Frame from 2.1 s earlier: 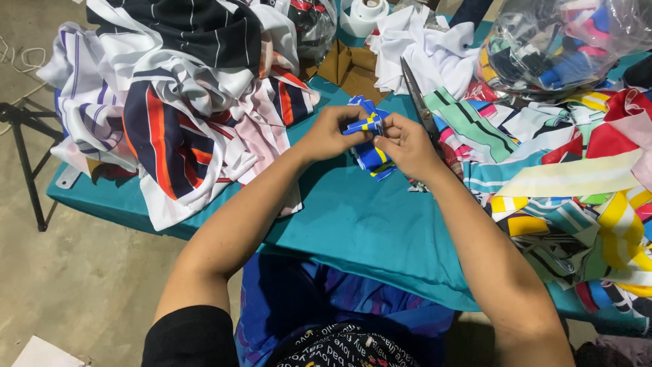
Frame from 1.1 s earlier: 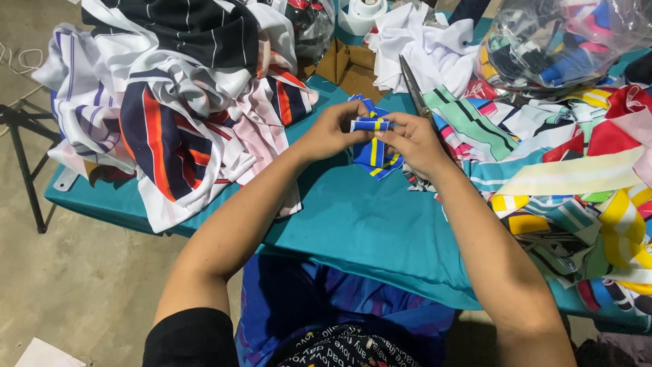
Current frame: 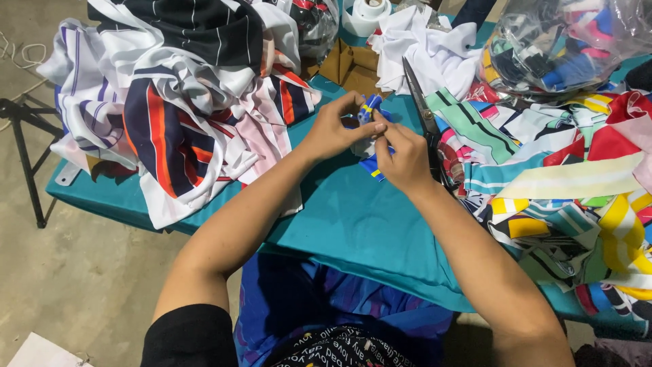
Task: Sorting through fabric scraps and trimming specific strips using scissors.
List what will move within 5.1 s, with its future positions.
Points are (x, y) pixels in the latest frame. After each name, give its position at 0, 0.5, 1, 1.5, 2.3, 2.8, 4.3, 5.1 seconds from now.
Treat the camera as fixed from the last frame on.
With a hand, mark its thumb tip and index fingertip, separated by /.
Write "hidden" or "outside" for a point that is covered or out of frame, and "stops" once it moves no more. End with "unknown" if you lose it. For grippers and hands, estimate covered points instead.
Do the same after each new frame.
blue fabric strip with yellow stripe: (370, 110) (371, 121) (372, 122) (371, 127) (375, 125) (376, 124) (377, 124) (371, 122)
left hand: (382, 125)/(366, 116) (373, 114)/(369, 112) (378, 117)/(375, 113) (380, 125)/(379, 121) (378, 114)/(375, 114) (374, 115)/(377, 111) (367, 113)/(374, 107) (366, 118)/(364, 110)
right hand: (378, 128)/(370, 125) (389, 128)/(388, 107) (379, 122)/(374, 120) (387, 113)/(374, 110) (380, 123)/(374, 123) (382, 121)/(375, 120) (388, 122)/(383, 108) (382, 128)/(370, 115)

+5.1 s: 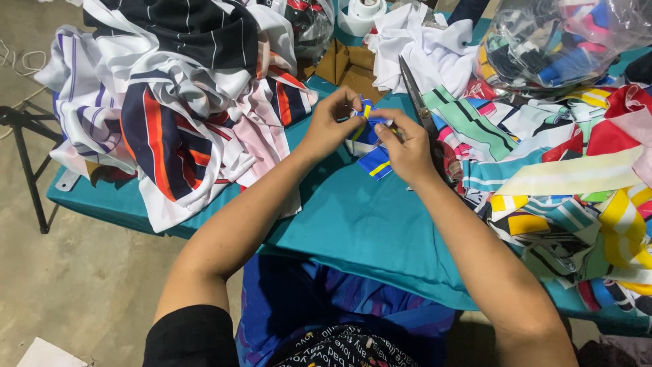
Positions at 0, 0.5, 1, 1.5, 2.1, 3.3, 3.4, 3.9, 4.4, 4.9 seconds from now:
blue fabric strip with yellow stripe: (369, 121) (373, 121) (369, 121) (371, 120) (367, 118) (378, 119) (377, 121) (381, 115) (384, 117) (494, 69)
left hand: (365, 118)/(362, 109) (370, 122)/(374, 115) (369, 121)/(368, 109) (368, 125)/(370, 111) (371, 120)/(369, 109) (380, 146)/(387, 88) (375, 138)/(386, 91) (380, 141)/(387, 89) (378, 136)/(387, 97) (378, 134)/(385, 105)
right hand: (380, 127)/(368, 114) (377, 123)/(376, 116) (383, 125)/(373, 112) (379, 123)/(373, 116) (378, 124)/(373, 110) (376, 121)/(376, 121) (373, 124)/(374, 124) (378, 124)/(378, 110) (376, 126)/(382, 115) (476, 85)/(488, 87)

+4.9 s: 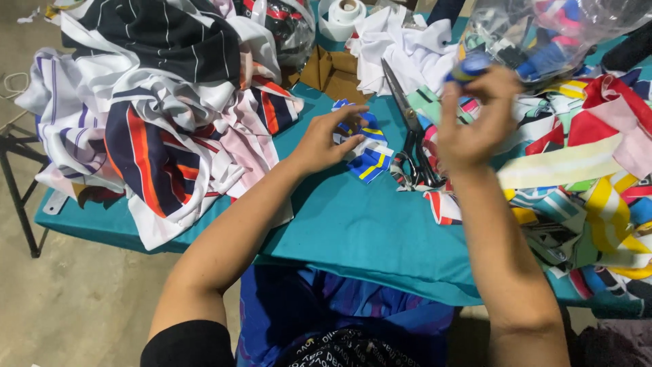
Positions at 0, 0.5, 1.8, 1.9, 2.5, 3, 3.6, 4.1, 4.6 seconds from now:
left hand: (364, 138)/(369, 109) (365, 141)/(372, 127) (393, 157)/(381, 155) (379, 145)/(367, 148) (372, 142)/(366, 146) (356, 125)/(356, 123) (358, 135)/(359, 115) (343, 131)/(335, 117) (345, 122)/(347, 77)
right hand: (454, 86)/(466, 87) (576, 2)/outside (374, 200)/(385, 132) (398, 208)/(393, 182) (452, 158)/(447, 145) (424, 123)/(407, 111) (384, 136)/(386, 121) (381, 140)/(379, 140) (384, 126)/(403, 95)

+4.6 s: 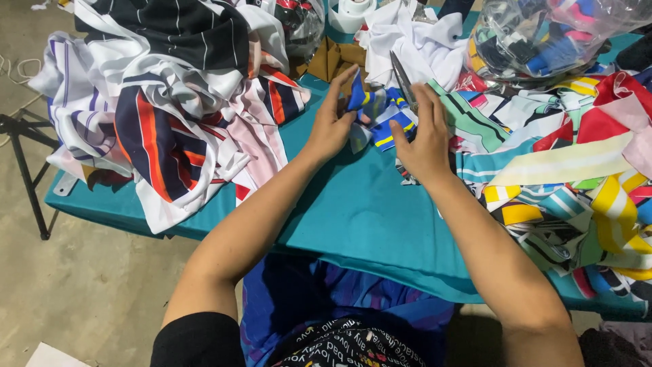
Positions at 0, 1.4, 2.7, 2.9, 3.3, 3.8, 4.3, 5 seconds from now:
blue fabric strip with yellow stripe and pale reverse: (377, 115) (341, 106) (353, 122) (364, 115) (369, 119) (389, 124) (415, 128) (398, 123)
left hand: (353, 113)/(357, 67) (318, 94)/(304, 54) (359, 100)/(377, 84) (367, 109)/(380, 82) (389, 133)/(394, 103) (408, 185)/(398, 171) (405, 156)/(406, 140) (395, 161)/(406, 135)
right hand: (393, 118)/(413, 87) (379, 148)/(372, 143) (371, 137)/(371, 132) (375, 131)/(379, 123) (419, 110)/(403, 118) (375, 134)/(372, 133) (360, 149)/(368, 131) (359, 146)/(363, 122)

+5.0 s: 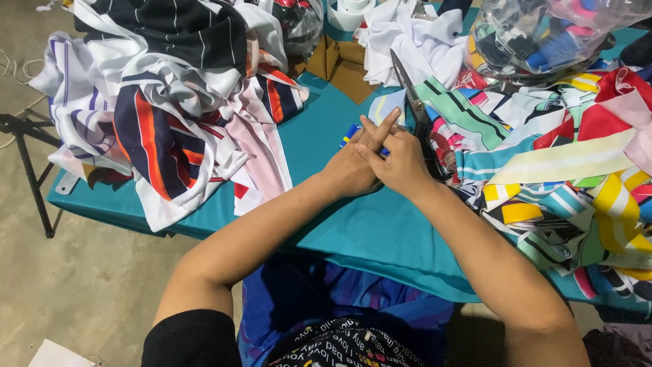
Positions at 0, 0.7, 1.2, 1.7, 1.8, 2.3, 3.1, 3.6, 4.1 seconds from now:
blue fabric strip with yellow stripe and pale reverse: (379, 120) (399, 140) (392, 132) (383, 139) (375, 138) (397, 135) (393, 124) (391, 137) (390, 150)
left hand: (393, 160)/(404, 134) (384, 152)/(386, 144) (378, 135)/(378, 132) (376, 115)/(378, 132) (373, 108)/(381, 129) (399, 150)/(397, 139) (381, 122)/(371, 150) (381, 134)/(381, 136) (372, 133)/(373, 134)
right hand: (355, 145)/(360, 121) (421, 136)/(413, 110) (408, 131)/(392, 115) (401, 153)/(392, 144) (389, 146)/(381, 143) (357, 171)/(362, 169) (361, 185)/(363, 155) (408, 142)/(388, 141) (492, 156)/(554, 104)

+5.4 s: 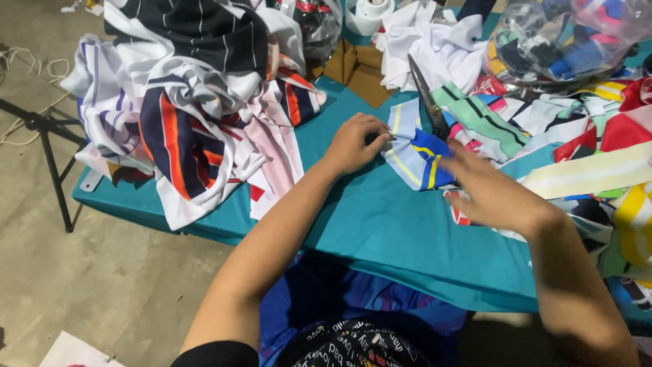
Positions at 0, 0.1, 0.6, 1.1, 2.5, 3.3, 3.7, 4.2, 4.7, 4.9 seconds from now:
blue fabric strip with yellow stripe and pale reverse: (418, 155) (418, 155) (418, 155) (418, 155) (398, 142) (382, 119) (357, 116) (387, 124) (384, 136) (382, 134)
left hand: (390, 136)/(388, 139) (389, 137)/(389, 139) (391, 136)/(386, 144) (389, 135)/(385, 143) (381, 125)/(373, 119) (382, 101)/(374, 57) (347, 79)/(323, 45) (387, 136)/(393, 67) (390, 118)/(398, 85) (380, 105)/(384, 84)
right hand: (446, 197)/(435, 161) (450, 205)/(457, 165) (445, 125)/(445, 103) (417, 131)/(405, 90) (426, 131)/(403, 124) (388, 145)/(386, 147) (395, 164)/(399, 178) (388, 138)/(405, 107) (392, 140)/(387, 122) (392, 137)/(386, 125)

